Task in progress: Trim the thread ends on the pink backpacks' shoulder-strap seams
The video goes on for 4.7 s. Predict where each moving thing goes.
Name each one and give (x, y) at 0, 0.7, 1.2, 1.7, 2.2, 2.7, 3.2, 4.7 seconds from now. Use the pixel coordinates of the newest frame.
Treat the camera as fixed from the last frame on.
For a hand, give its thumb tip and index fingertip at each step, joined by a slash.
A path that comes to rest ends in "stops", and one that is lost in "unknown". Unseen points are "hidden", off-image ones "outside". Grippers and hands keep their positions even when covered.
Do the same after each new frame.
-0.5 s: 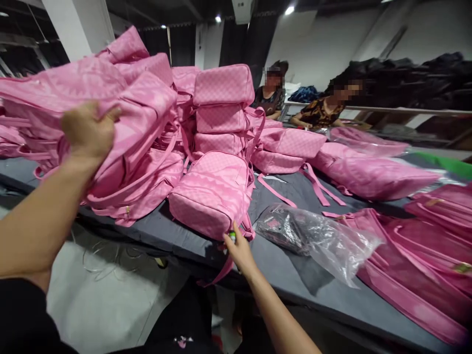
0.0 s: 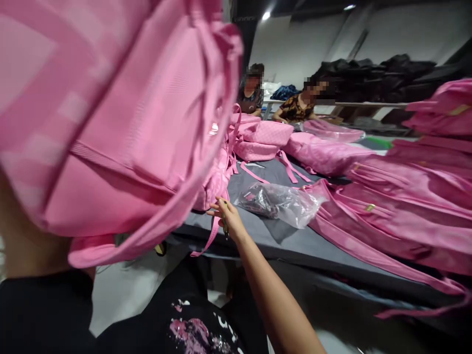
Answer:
pink shark-print backpack: (173, 174) (250, 256) (247, 244) (241, 236) (252, 235) (249, 226) (247, 221) (262, 232)
green thread trimmer with black end: (249, 232) (318, 284) (272, 260) (298, 291) (322, 288) (328, 275) (322, 268) (319, 260)

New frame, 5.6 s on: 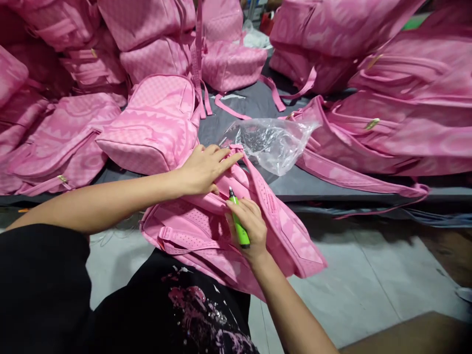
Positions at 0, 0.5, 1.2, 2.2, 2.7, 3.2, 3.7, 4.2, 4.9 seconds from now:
pink shark-print backpack: (225, 221) (224, 212) (222, 202) (222, 201) (224, 205) (232, 218) (228, 216) (226, 209) (230, 213)
green thread trimmer with black end: (238, 220) (244, 204) (246, 190) (233, 188) (225, 190) (210, 202) (209, 200) (207, 197) (207, 202)
left hand: (217, 183)/(241, 152) (222, 182)/(251, 159) (216, 174)/(240, 142) (218, 169)/(238, 145) (211, 176)/(233, 148) (193, 192)/(206, 156) (190, 191)/(208, 157) (192, 194)/(207, 155) (183, 186)/(205, 155)
right hand: (228, 215)/(222, 202) (232, 201)/(231, 191) (238, 190)/(229, 185) (224, 184)/(221, 182) (217, 187)/(214, 184) (200, 200)/(197, 195) (199, 199)/(195, 193) (196, 198)/(193, 191) (197, 202)/(191, 196)

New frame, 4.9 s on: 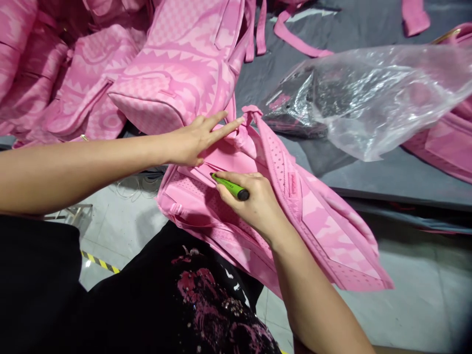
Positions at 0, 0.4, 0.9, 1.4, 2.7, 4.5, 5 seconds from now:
pink shark-print backpack: (262, 206) (262, 204) (259, 198) (269, 201) (257, 196) (247, 199) (238, 196)
green thread trimmer with black end: (231, 187) (231, 183) (234, 179) (221, 176) (214, 172) (379, 95) (412, 97)
left hand: (203, 161)/(240, 119) (203, 159)/(236, 113) (198, 154)/(226, 110) (201, 163)/(226, 111) (197, 154)/(225, 117) (194, 150)/(222, 119) (194, 152)/(221, 120)
right hand: (218, 186)/(211, 176) (220, 183)/(214, 173) (222, 177)/(219, 166) (207, 173)/(203, 165) (204, 171)/(202, 162) (361, 87)/(362, 99) unknown

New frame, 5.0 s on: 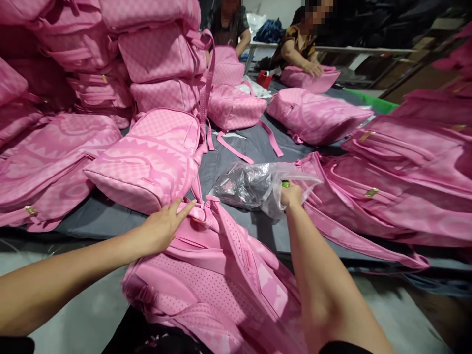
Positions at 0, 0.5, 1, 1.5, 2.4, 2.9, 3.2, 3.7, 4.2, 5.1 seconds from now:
pink shark-print backpack: (210, 275) (203, 280) (204, 285) (201, 330) (199, 295) (192, 299) (196, 302) hidden (123, 114) (141, 140)
pink shark-print backpack: (50, 167) (50, 167) (50, 167) (50, 167) (50, 167) (50, 167) (50, 167) (50, 167) (50, 167) outside
green thread trimmer with black end: (287, 196) (302, 201) (312, 210) (273, 223) (201, 246) (175, 242) (175, 243) (177, 244) (178, 244) (164, 220)
black card with pink logo: hidden hidden (290, 207) (246, 284) (190, 244) hidden hidden hidden hidden hidden
left hand: (168, 229)/(191, 203) (167, 228)/(187, 202) (168, 230)/(187, 200) (233, 277)/(228, 275) (163, 256)/(156, 229) (165, 257)/(159, 230) (166, 257)/(162, 233) unknown

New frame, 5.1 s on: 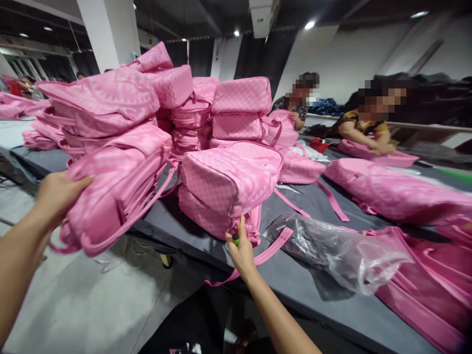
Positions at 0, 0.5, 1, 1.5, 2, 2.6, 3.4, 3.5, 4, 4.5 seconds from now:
pink shark-print backpack: (118, 187) (187, 241) (306, 335) (288, 329) (291, 305) (287, 287) (290, 275) (290, 275) (286, 269) (290, 274)
green thread trimmer with black end: (235, 241) (240, 278) outside outside outside outside outside outside outside outside
right hand: (229, 234)/(242, 216) (221, 266)/(215, 253) outside outside outside/(324, 331) outside (387, 345)/(384, 349) (386, 341)/(380, 346) (385, 340)/(375, 342) (382, 339)/(374, 343)

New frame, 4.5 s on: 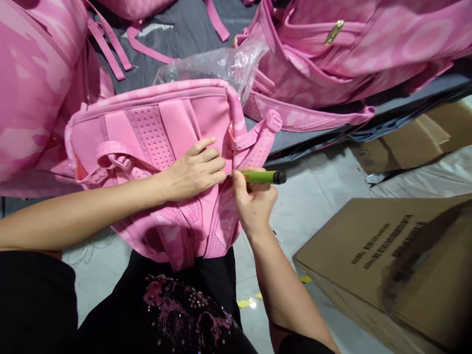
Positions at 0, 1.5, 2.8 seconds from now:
pink shark-print backpack: (159, 175) (176, 238) (177, 222)
green thread trimmer with black end: (258, 177) (191, 226) (180, 163)
left hand: (222, 172)/(217, 176) (132, 230)/(124, 218) (157, 177)/(164, 135)
right hand: (233, 171)/(232, 175) (175, 217)/(163, 213) (175, 172)/(173, 150)

